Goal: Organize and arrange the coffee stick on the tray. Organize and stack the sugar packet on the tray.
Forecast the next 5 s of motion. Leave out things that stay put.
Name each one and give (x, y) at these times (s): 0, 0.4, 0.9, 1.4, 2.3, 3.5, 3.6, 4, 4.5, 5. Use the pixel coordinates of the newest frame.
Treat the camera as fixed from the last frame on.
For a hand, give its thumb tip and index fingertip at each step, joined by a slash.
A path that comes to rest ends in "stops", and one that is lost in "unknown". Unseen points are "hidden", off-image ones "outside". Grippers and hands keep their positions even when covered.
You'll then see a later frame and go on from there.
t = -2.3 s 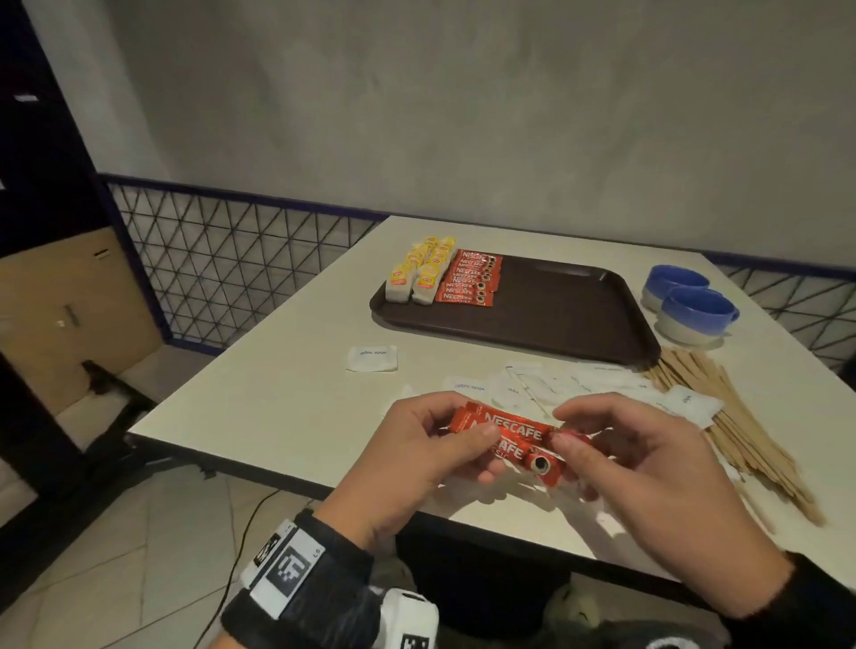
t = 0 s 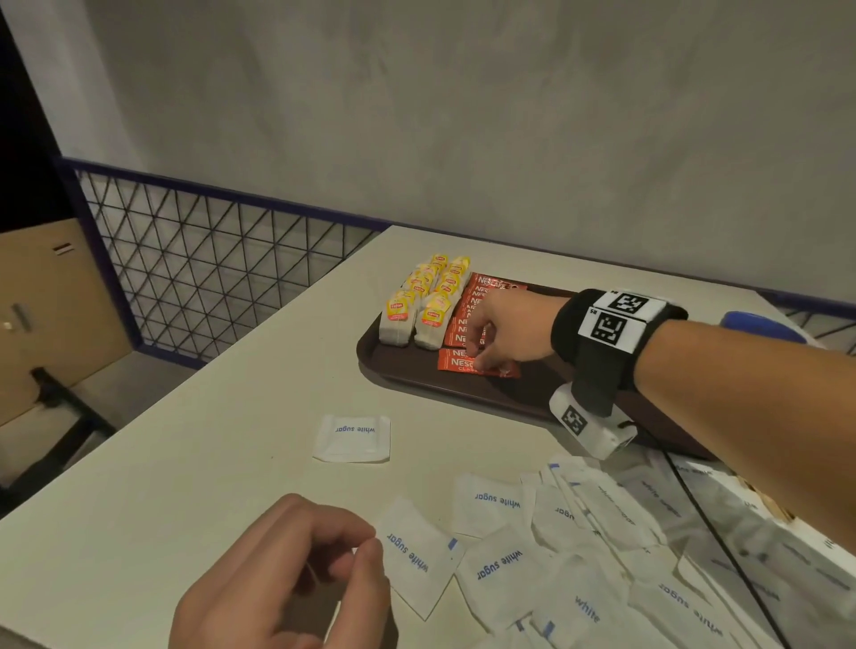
white sugar packet: hidden hidden hidden hidden hidden outside outside outside outside (699, 647)

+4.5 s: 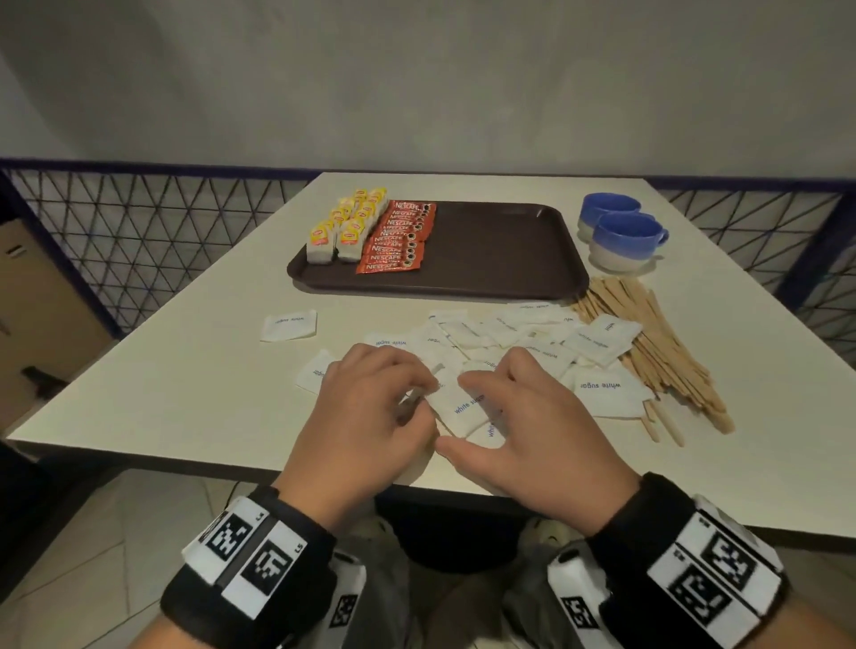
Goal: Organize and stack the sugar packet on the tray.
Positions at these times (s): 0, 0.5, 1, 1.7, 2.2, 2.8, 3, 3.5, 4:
white sugar packet: (464, 405) (488, 377) (520, 351) (522, 396) (501, 369) (481, 372) (474, 379) (465, 355) hidden
white sugar packet: hidden (444, 391) (455, 397) (450, 380) (447, 347) (463, 362) (459, 367) (446, 363) hidden
left hand: (428, 405)/(440, 394) (450, 401)/(433, 355) (460, 414)/(445, 383) (447, 400)/(446, 380) (435, 368)/(425, 301) (457, 391)/(462, 358) (451, 393)/(459, 361) (427, 391)/(433, 370) unknown
right hand: (435, 440)/(451, 378) (491, 389)/(492, 388) (538, 360)/(549, 328) (529, 405)/(513, 396) (501, 384)/(494, 361) (483, 394)/(494, 353) (487, 380)/(499, 336) (468, 361)/(461, 358) unknown

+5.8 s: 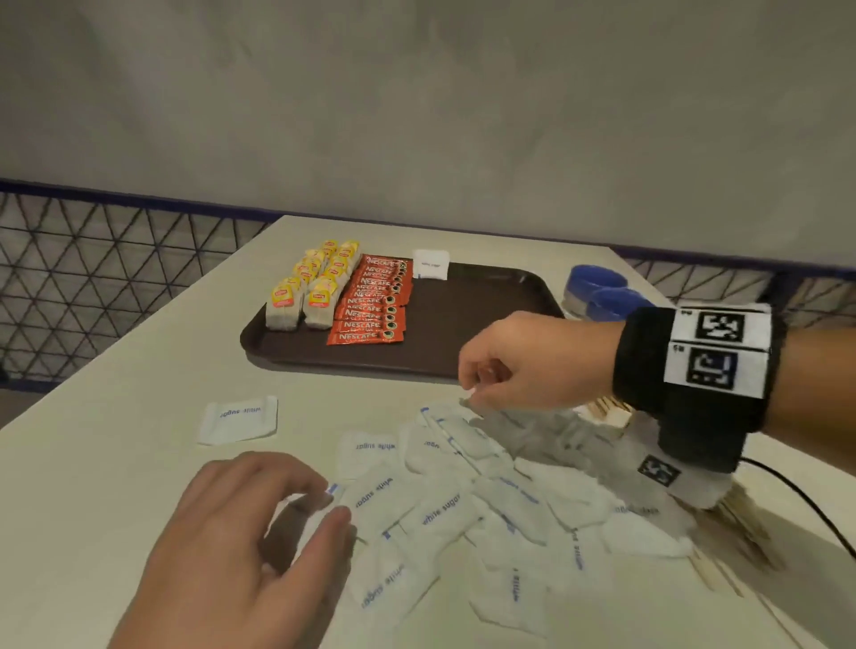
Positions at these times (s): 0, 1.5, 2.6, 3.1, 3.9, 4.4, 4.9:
white sugar packet: hidden (465, 465) (457, 473) (451, 494) (451, 498) (446, 492) (461, 241)

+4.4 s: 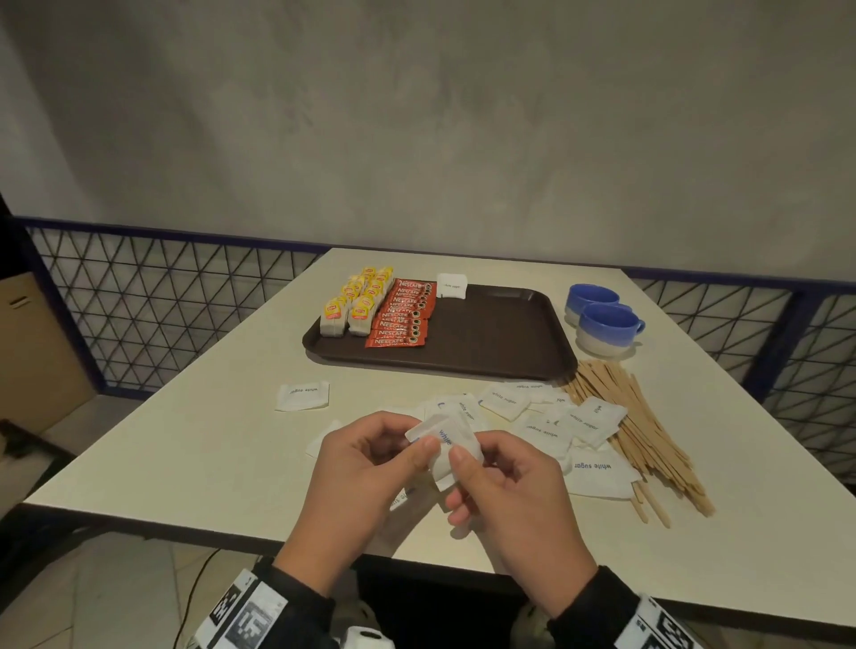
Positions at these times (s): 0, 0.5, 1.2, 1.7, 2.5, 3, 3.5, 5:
white sugar packet: (447, 443) (480, 268) hidden hidden (452, 291) stops
white sugar packet: hidden hidden hidden hidden (451, 412) (465, 398) (542, 414) (544, 469)
white sugar packet: hidden hidden hidden hidden (447, 461) (447, 461) hidden (482, 466)
left hand: (432, 442)/(434, 438) (342, 436)/(345, 432) unknown
right hand: (457, 450)/(447, 453) (468, 267)/(473, 272) unknown

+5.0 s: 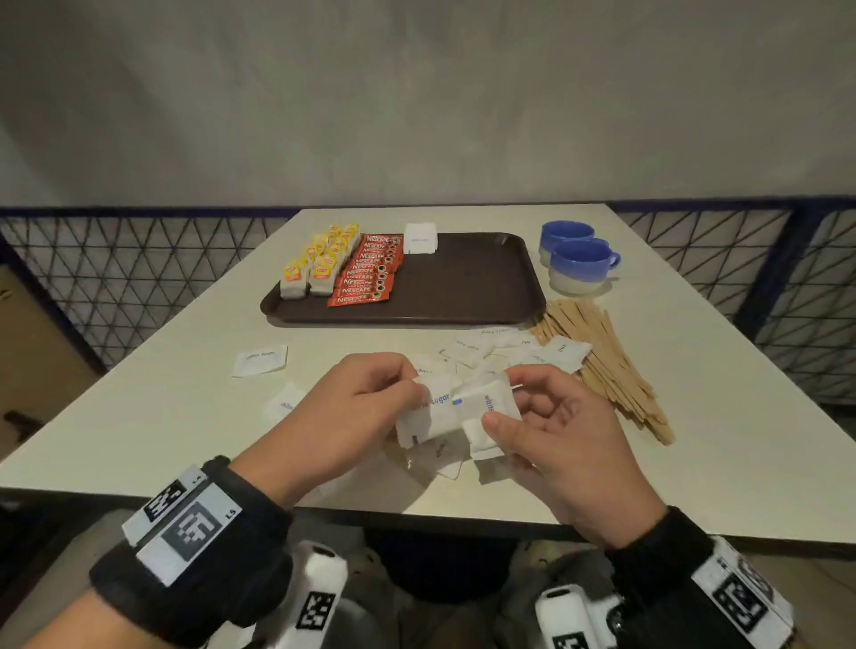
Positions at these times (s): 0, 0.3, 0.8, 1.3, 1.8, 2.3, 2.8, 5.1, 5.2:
white sugar packet: (487, 409) (483, 418) (462, 428) (459, 422) (464, 432) (470, 433) (447, 296) hidden hidden
white sugar packet: (428, 412) (441, 442) (433, 426) (448, 443) hidden hidden hidden hidden hidden
left hand: (428, 388)/(419, 413) (453, 418)/(443, 435) (435, 424)/(446, 420) (429, 430)/(437, 397) (434, 421)/(440, 394) (432, 424)/(447, 408) (315, 378)/(317, 379) unknown
right hand: (490, 422)/(498, 384) (486, 421)/(485, 392) (463, 436)/(465, 395) (476, 426)/(477, 394) (471, 431)/(469, 399) (482, 433)/(472, 410) (438, 288)/(438, 283) unknown

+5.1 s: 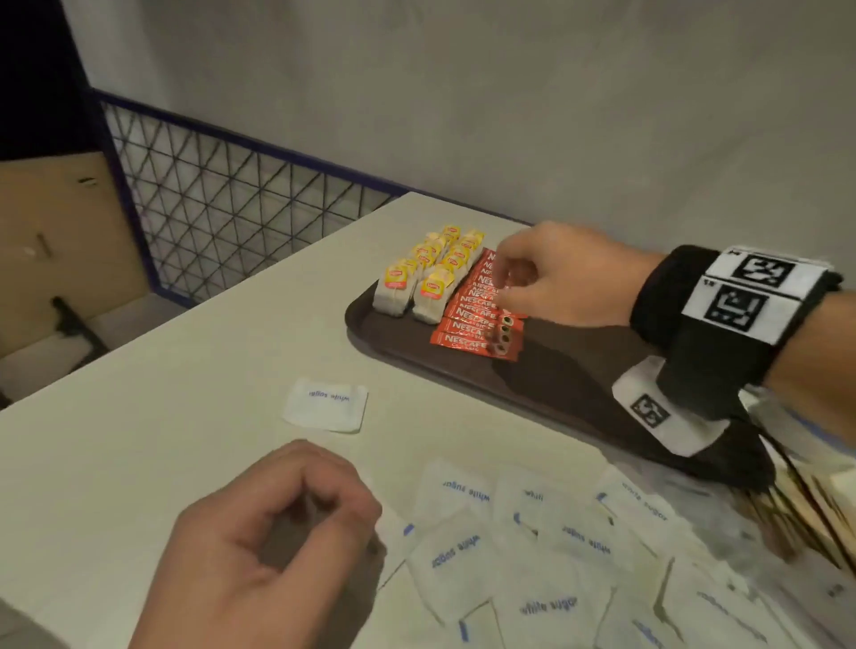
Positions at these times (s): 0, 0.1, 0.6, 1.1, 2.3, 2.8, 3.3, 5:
white sugar packet: (326, 405) (326, 405) (424, 442) (641, 583) outside outside outside hidden
white sugar packet: (388, 538) (388, 538) (393, 542) (398, 546) outside outside outside hidden

